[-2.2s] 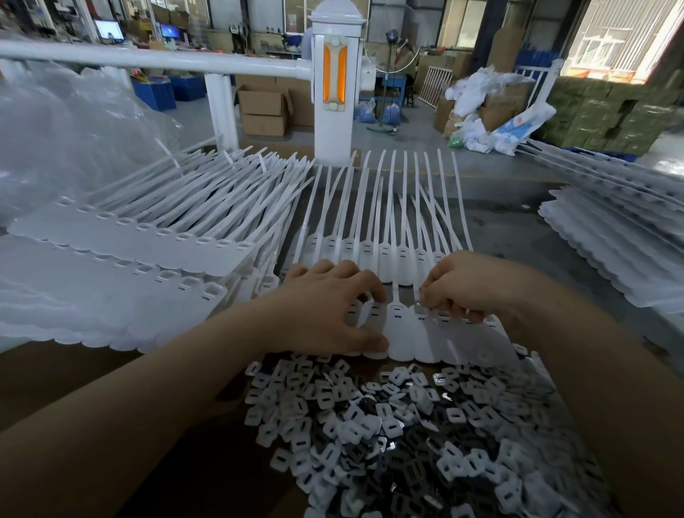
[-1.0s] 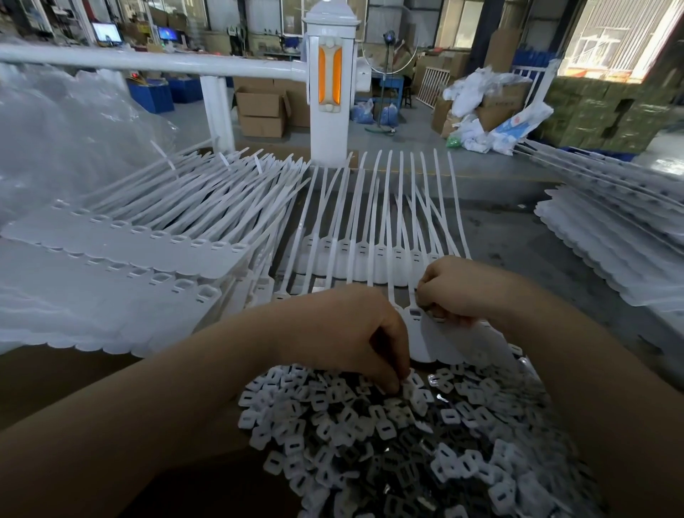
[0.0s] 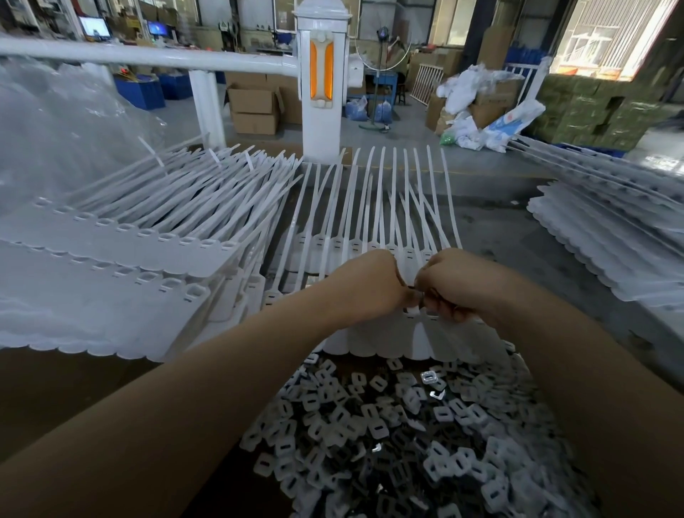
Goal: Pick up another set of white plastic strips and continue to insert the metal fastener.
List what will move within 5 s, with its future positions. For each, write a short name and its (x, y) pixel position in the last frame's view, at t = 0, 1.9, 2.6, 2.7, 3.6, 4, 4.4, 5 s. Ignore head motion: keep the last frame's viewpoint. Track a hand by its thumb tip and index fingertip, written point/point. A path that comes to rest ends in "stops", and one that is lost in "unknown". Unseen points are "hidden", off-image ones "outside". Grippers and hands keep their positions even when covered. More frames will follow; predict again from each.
small metal fastener: hidden hidden hidden hidden hidden hidden (386, 294) (390, 279)
left hand: (419, 294)/(395, 307) (379, 397)/(386, 380) (363, 338)/(354, 341) (355, 330)/(350, 332) (362, 334)/(374, 339) (350, 340)/(351, 333) (387, 307)/(381, 299) (384, 278)/(385, 286)
right hand: (424, 288)/(419, 298) (421, 289)/(418, 304) (381, 329)/(378, 328) (375, 373)/(366, 370) (377, 314)/(373, 313) (379, 333)/(366, 317) (387, 299)/(390, 284) (393, 275)/(386, 280)

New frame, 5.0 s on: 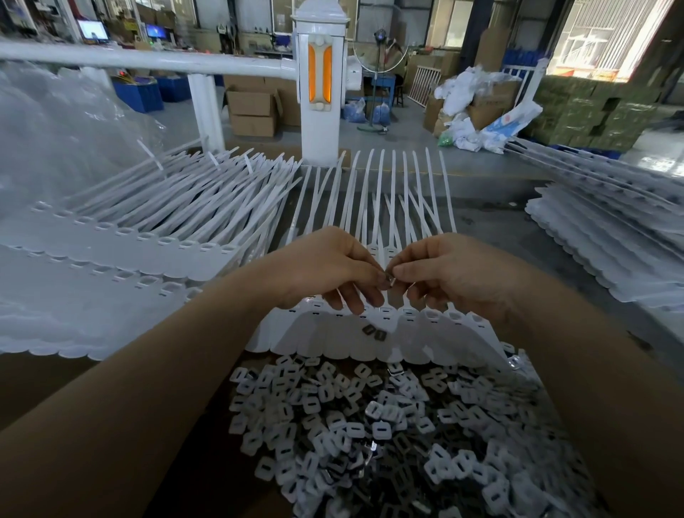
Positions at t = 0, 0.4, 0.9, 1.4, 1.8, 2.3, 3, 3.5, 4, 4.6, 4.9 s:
small white plastic cap: hidden hidden hidden hidden hidden hidden (418, 276) (415, 283) (421, 298) (431, 319) hidden
left hand: (384, 279)/(385, 287) (397, 305)/(395, 289) (386, 328)/(405, 300) (386, 329)/(403, 301) (386, 298)/(399, 288) (482, 353)/(488, 339) (418, 273)/(417, 276) (414, 283)/(405, 270) (426, 307)/(417, 295) (426, 310)/(419, 299) (422, 316)/(429, 300)
right hand: (393, 276)/(386, 281) (402, 283)/(404, 293) (436, 307)/(435, 311) (429, 312)/(428, 314) (442, 293)/(429, 301) (439, 294)/(427, 301) (422, 280)/(418, 286) (417, 285)/(414, 291) (426, 301)/(428, 303) (429, 316)/(442, 317) (432, 291)/(440, 310)

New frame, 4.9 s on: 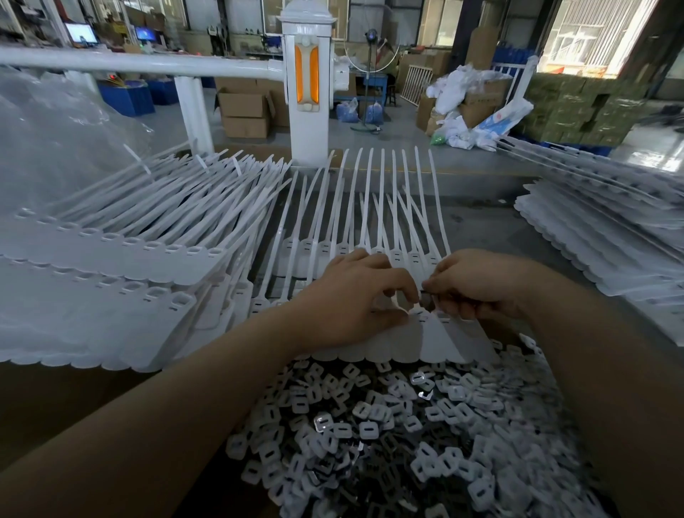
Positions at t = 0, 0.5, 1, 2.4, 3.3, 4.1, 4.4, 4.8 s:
small metal fastener: hidden hidden hidden hidden (409, 304) (443, 309) stops
left hand: (411, 313)/(417, 298) (407, 311)/(430, 308) (408, 318)/(429, 308) (435, 381)/(428, 371) (401, 300)/(409, 296) (438, 297)/(452, 297) (438, 299)/(451, 302) (442, 304)/(452, 300)
right hand: (422, 288)/(430, 308) (423, 285)/(428, 308) (412, 277)/(415, 284) (416, 273)/(419, 283) (415, 275)/(417, 282) (434, 276)/(421, 282) stops

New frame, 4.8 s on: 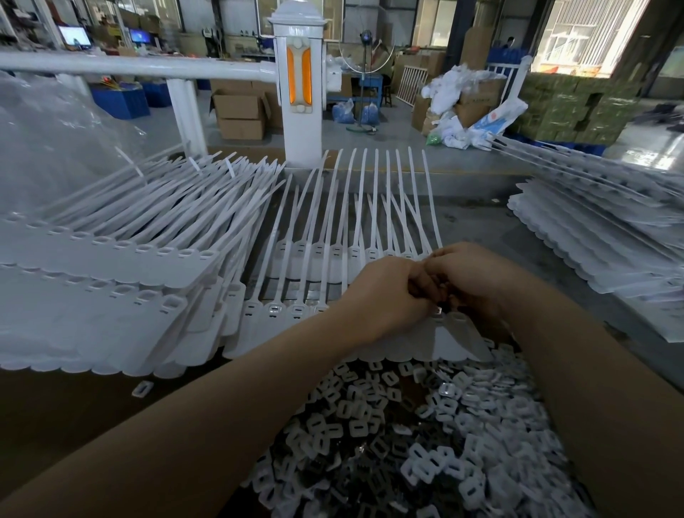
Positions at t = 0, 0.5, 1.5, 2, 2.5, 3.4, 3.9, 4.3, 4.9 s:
small white plastic cap: hidden hidden hidden hidden hidden (419, 352) (419, 352) (425, 361) (411, 314)
right hand: (424, 275)/(411, 281) (415, 268)/(413, 279) (471, 217)/(471, 225) (444, 248)/(442, 258) (433, 266)/(434, 273) (431, 276)/(431, 287) (427, 278)/(429, 286) (428, 278)/(431, 287) (416, 265)/(415, 267)

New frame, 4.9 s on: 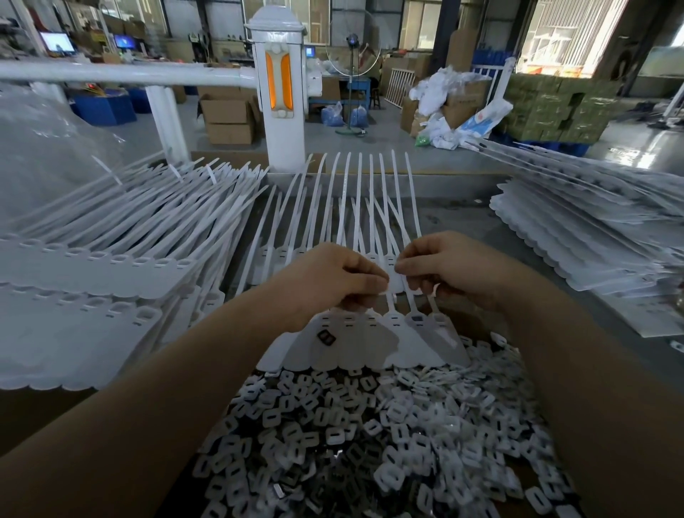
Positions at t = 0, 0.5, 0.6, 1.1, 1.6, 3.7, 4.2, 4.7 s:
small white plastic cap: (391, 318) (382, 284) (383, 279) (387, 275) hidden (413, 319) stops
left hand: (383, 284)/(387, 286) (377, 281)/(376, 276) (378, 282)/(380, 275) (383, 274)/(383, 278) (419, 301)/(412, 308) unknown
right hand: (395, 267)/(394, 270) (384, 287)/(383, 281) (382, 277)/(383, 278) (394, 262)/(393, 274) (404, 276)/(396, 280) (401, 277)/(397, 284) (383, 279)/(379, 276) (379, 304)/(375, 292)

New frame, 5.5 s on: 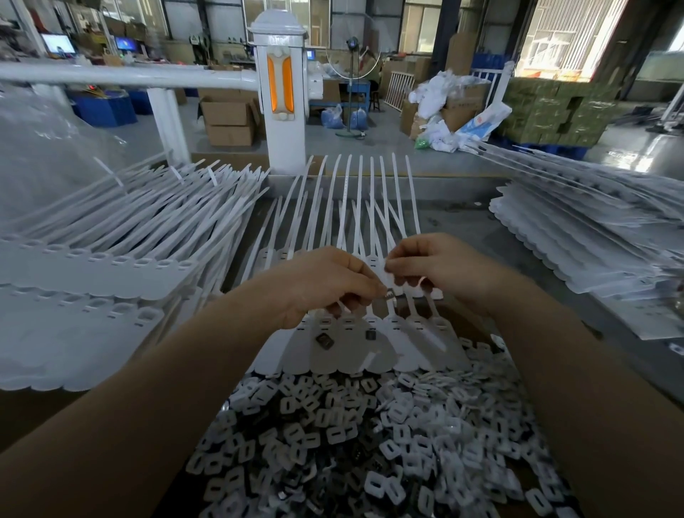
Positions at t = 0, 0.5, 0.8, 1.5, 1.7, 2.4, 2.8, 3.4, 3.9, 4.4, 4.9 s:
left hand: (384, 294)/(380, 299) (436, 308)/(432, 318) (431, 310)/(431, 313) (435, 305)/(435, 306) (434, 305)/(434, 305) (418, 321)/(451, 310) (417, 327)/(451, 323) (408, 317)/(447, 309) (415, 318)/(446, 308) (423, 321)/(442, 312) (421, 323)/(445, 316)
right hand: (387, 266)/(385, 272) (393, 271)/(389, 274) (395, 272)/(389, 275) (392, 270)/(387, 273) (393, 270)/(389, 273) (400, 271)/(394, 275) stops

